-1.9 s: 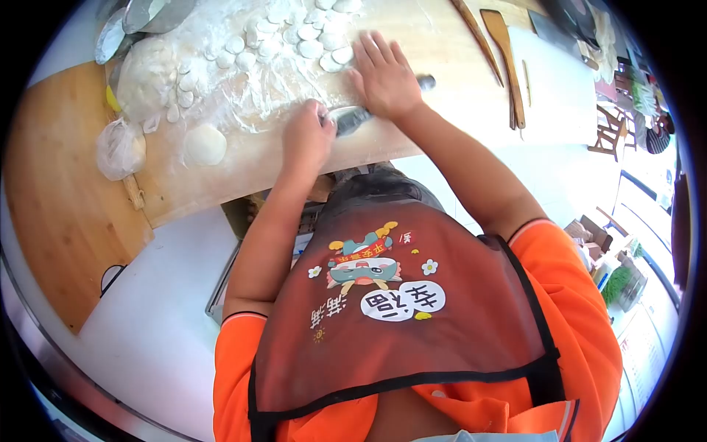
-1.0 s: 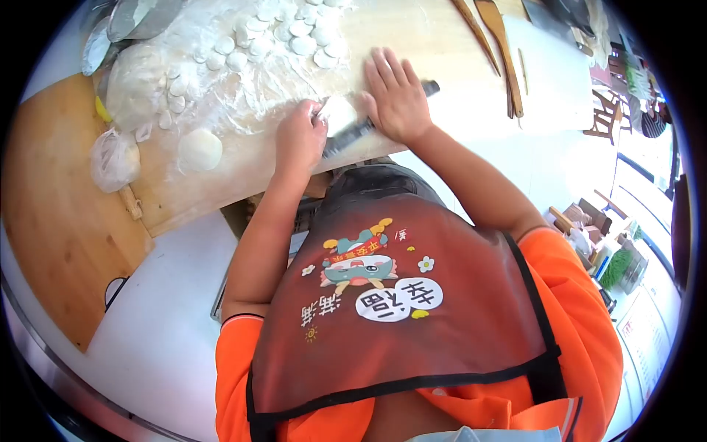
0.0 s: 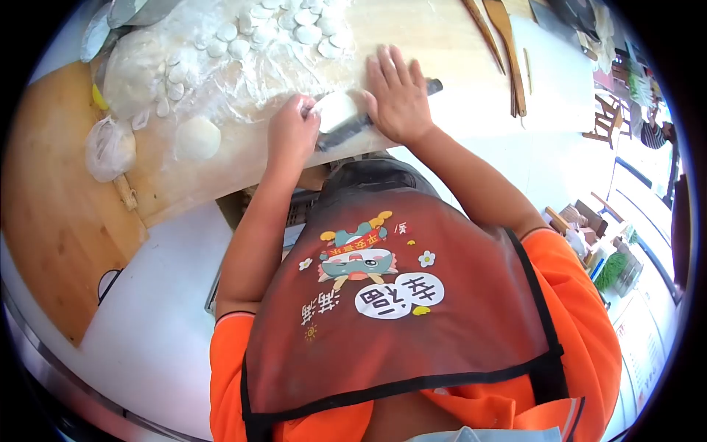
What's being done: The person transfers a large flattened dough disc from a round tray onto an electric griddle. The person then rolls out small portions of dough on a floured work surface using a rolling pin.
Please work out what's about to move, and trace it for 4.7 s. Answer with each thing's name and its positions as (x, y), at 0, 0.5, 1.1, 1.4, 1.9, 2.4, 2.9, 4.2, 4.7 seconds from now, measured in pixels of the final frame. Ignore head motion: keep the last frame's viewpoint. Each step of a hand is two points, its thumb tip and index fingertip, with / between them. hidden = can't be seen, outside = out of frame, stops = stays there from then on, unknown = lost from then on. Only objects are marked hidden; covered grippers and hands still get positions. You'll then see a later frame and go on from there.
dark rolling pin: (381, 114) (374, 113) (369, 108) (370, 104) (367, 106) (359, 109) (274, 115) (335, 37) (354, 52)
round dough wrapper pair: (335, 112) (328, 116) (321, 111) (322, 119) (329, 119) (319, 111) (252, 128) (198, 138) (198, 138)
left hand: (316, 113)/(312, 107) (309, 122)/(304, 117) (305, 123)/(298, 121) (308, 109)/(315, 111) (322, 116)/(323, 107) (291, 121)/(302, 103) (214, 151)/(239, 117) (316, 113)/(315, 90) (286, 70)/(281, 62)
right hand: (364, 94)/(375, 60) (355, 87)/(365, 53) (350, 103)/(348, 70) (363, 129)/(371, 103) (340, 118)/(345, 113) (330, 117)/(338, 106) (248, 142)/(253, 120) (326, 50)/(344, 37) (349, 66)/(360, 52)

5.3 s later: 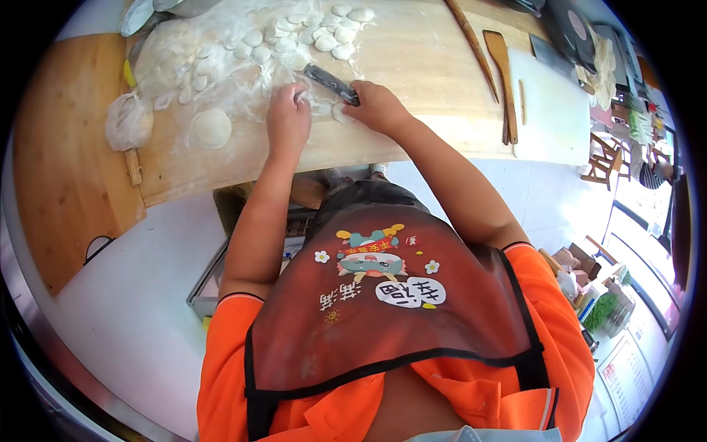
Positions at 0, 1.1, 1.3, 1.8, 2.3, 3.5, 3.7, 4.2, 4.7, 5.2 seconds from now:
dark rolling pin: (353, 97) (398, 134) (391, 108) (392, 101) (388, 102) (390, 135) (387, 105) stops
left hand: (304, 99)/(302, 86) (352, 116)/(344, 106) (350, 112)/(348, 105) (346, 106)/(347, 96) (342, 107)/(340, 95) (337, 116)/(334, 108) (337, 112)/(332, 103) (335, 108)/(333, 102) (333, 113)/(328, 104) (332, 113)/(326, 103)
right hand: (343, 110)/(353, 100) (386, 129)/(396, 96) (367, 77)/(369, 50) (361, 65)/(371, 38) (361, 63)/(372, 37) (376, 121)/(386, 90) (356, 69)/(367, 44) (355, 72)/(363, 48) (358, 70)/(369, 48) (359, 76)/(371, 52)

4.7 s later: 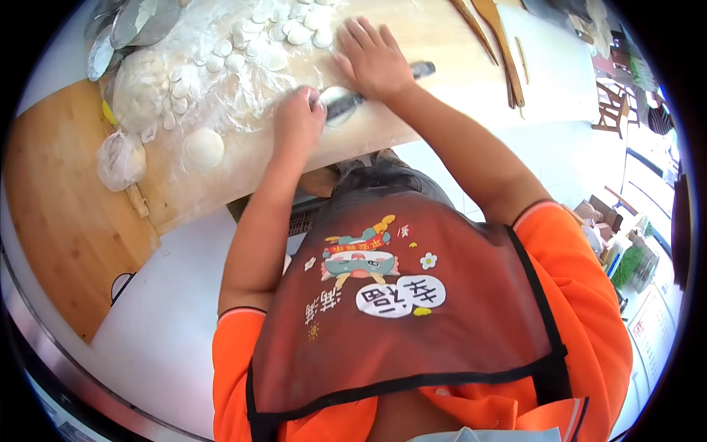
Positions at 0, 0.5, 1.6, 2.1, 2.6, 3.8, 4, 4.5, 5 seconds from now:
dark rolling pin: (378, 92) (378, 93) (371, 90) (364, 97) (357, 104) (380, 101) (377, 104) (373, 81) (330, 83)
round dough wrapper pair: (336, 105) (335, 102) (328, 107) (320, 111) (314, 119) (348, 110) (342, 110) (274, 119) (221, 146)
left hand: (322, 108)/(316, 98) (321, 108)/(313, 98) (311, 102)/(307, 96) (301, 107)/(297, 103) (295, 122)/(292, 119) (331, 107)/(335, 102) (329, 109)/(332, 101) (235, 133)/(258, 106) (205, 153)/(202, 140)
right hand: (338, 57)/(345, 31) (341, 63)/(348, 35) (333, 59)/(338, 33) (326, 66)/(338, 35) (322, 96)/(320, 61) (355, 109)/(361, 100) (354, 109)/(356, 102) (344, 88)/(344, 75) (301, 86)/(309, 81)

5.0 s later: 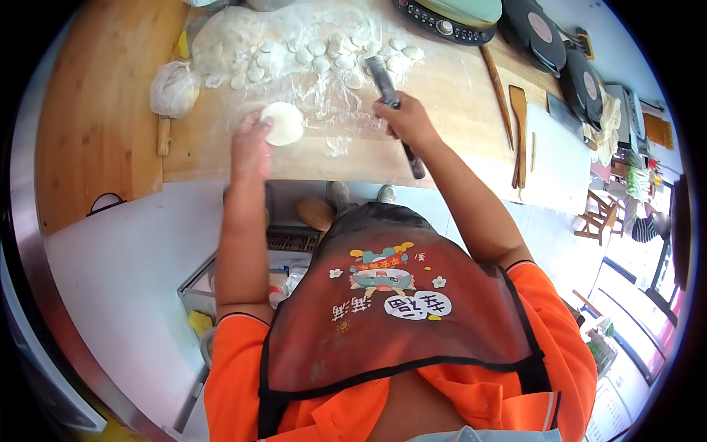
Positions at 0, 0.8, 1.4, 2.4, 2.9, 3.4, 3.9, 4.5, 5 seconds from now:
dark rolling pin: (395, 115) (420, 97) (380, 118) (462, 141) (454, 145) (454, 158) (411, 162) (408, 149) (407, 146)
round dough wrapper pair: (281, 124) (259, 119) stops
round dough wrapper pair: hidden hidden (360, 119) (365, 121) (365, 121) (365, 121) (377, 125) (384, 133) (376, 135)
left hand: (270, 120)/(270, 109) (346, 85)/(352, 82) (318, 149)/(322, 131) (326, 102)/(310, 76) (354, 122)/(348, 109) (345, 106)/(337, 101) (372, 127)/(363, 115) (371, 132)/(369, 121) (361, 135)/(362, 124)
right hand: (375, 107)/(379, 107) (407, 100)/(417, 97) (358, 117)/(361, 115) (456, 138)/(461, 135) (447, 145)/(453, 140) (442, 159)/(446, 143) (406, 160)/(413, 136) (406, 126)/(418, 103) (404, 120)/(414, 98)

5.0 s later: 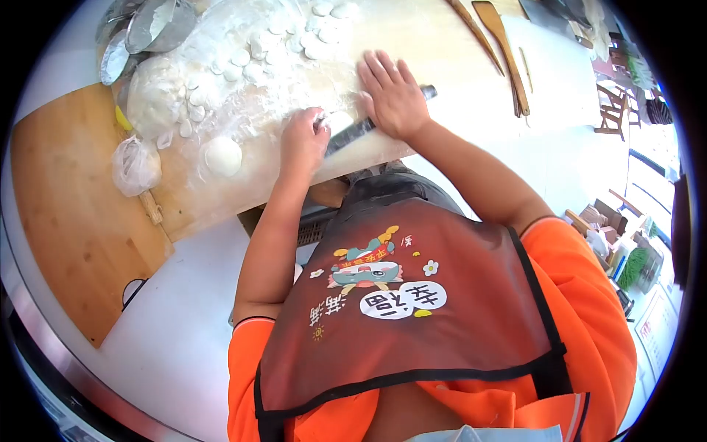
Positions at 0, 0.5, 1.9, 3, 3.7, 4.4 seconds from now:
dark rolling pin: (379, 119) (380, 121) (380, 132) (375, 119) (369, 113) (377, 143)
round dough wrapper pair: (339, 124) (339, 125) (336, 128) (332, 125) (332, 124) (327, 140)
left hand: (326, 127)/(322, 114) (326, 130)/(319, 116) (323, 133)/(313, 124) (318, 132)/(309, 123) (323, 116)/(315, 107) (310, 140)/(305, 136)
right hand: (364, 92)/(365, 62) (364, 99)/(362, 68) (365, 116)/(366, 84) (345, 98)/(346, 67) (337, 87)/(339, 55) (354, 135)/(358, 101)

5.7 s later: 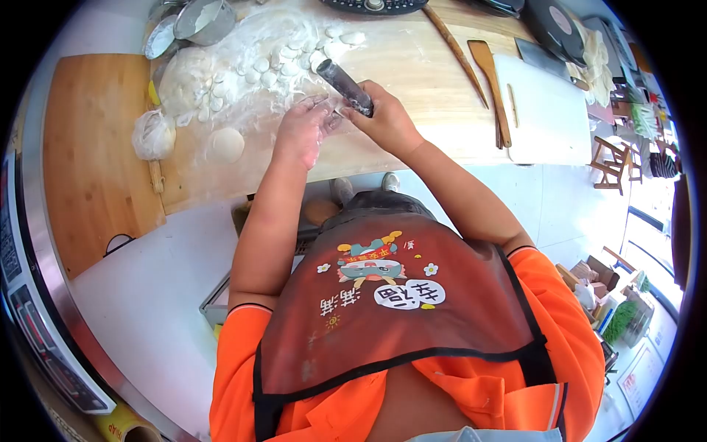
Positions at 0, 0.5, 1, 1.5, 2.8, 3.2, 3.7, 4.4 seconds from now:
dark rolling pin: (365, 105) (392, 100) (329, 107) (337, 114) (325, 64) (352, 56) (356, 37) (385, 61)
round dough wrapper pair: (336, 107) (340, 100) (290, 113) (234, 143) stops
small floured dough disc: hidden hidden hidden hidden hidden (297, 99) (297, 112) (308, 89)
left hand: (327, 99)/(330, 97) (312, 105)/(319, 94) (262, 123)/(280, 105) (225, 145)/(212, 137) (277, 86)/(276, 75) (298, 100)/(296, 84) (295, 117)/(289, 101) (315, 98)/(306, 90)
right hand: (344, 113)/(353, 98) (370, 93)/(371, 90) (302, 107)/(308, 101) (313, 109)/(320, 108) (310, 65)/(306, 60) (340, 63)/(347, 56) (345, 45)/(345, 33) (377, 68)/(381, 58)

